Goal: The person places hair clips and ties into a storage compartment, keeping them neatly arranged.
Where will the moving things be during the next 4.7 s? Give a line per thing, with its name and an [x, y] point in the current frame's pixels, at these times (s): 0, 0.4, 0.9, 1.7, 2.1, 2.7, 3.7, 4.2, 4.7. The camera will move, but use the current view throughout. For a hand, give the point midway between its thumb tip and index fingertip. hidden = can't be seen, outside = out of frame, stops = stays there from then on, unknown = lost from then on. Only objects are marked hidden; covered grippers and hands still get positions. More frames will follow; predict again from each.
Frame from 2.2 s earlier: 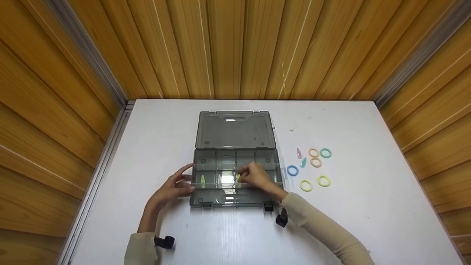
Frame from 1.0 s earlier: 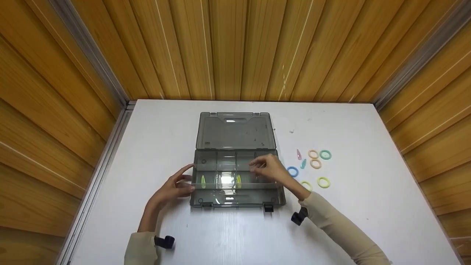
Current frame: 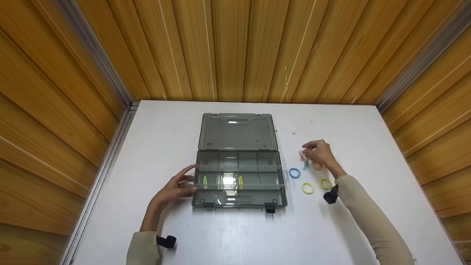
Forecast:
pink hair clip: [301, 156] [301, 156] [301, 156] [299, 155] [291, 153] [269, 169] [256, 179] stops
right hand: [308, 152] [306, 155] [304, 155] [304, 155] [294, 155] [272, 169] [260, 181] stops

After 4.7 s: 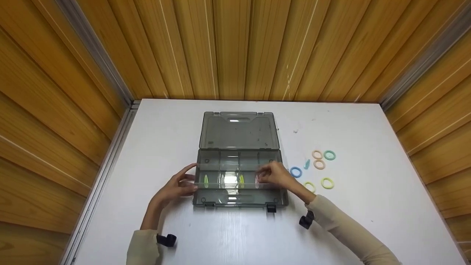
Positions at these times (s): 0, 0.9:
right hand: [262, 179] [296, 161]

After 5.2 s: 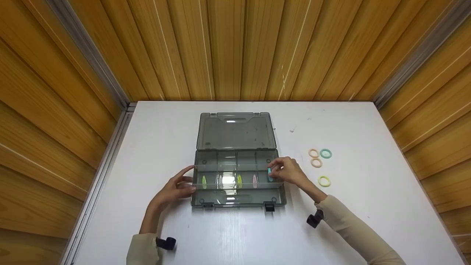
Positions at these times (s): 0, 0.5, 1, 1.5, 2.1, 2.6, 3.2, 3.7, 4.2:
right hand: [273, 174] [273, 177] [272, 180] [272, 179] [278, 172] [298, 165] [302, 168] [299, 168] [299, 165]

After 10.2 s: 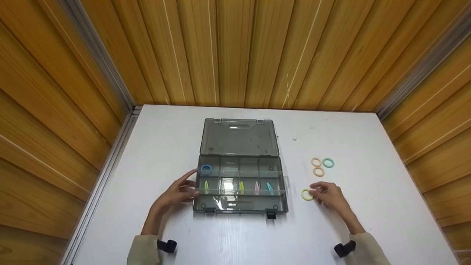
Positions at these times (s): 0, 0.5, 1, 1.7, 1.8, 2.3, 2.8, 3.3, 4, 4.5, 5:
yellow hair tie: [308, 194] [306, 194] [304, 188] [295, 177] [292, 174] [272, 162] [252, 160] [234, 162] [219, 167] [217, 170] [217, 171]
right hand: [314, 193] [312, 193] [310, 187] [302, 175] [300, 173] [280, 163] [259, 160] [242, 162] [227, 167] stops

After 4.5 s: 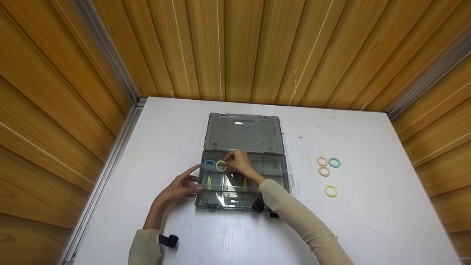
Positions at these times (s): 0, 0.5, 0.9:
right hand: [228, 165] [230, 163] [247, 155]

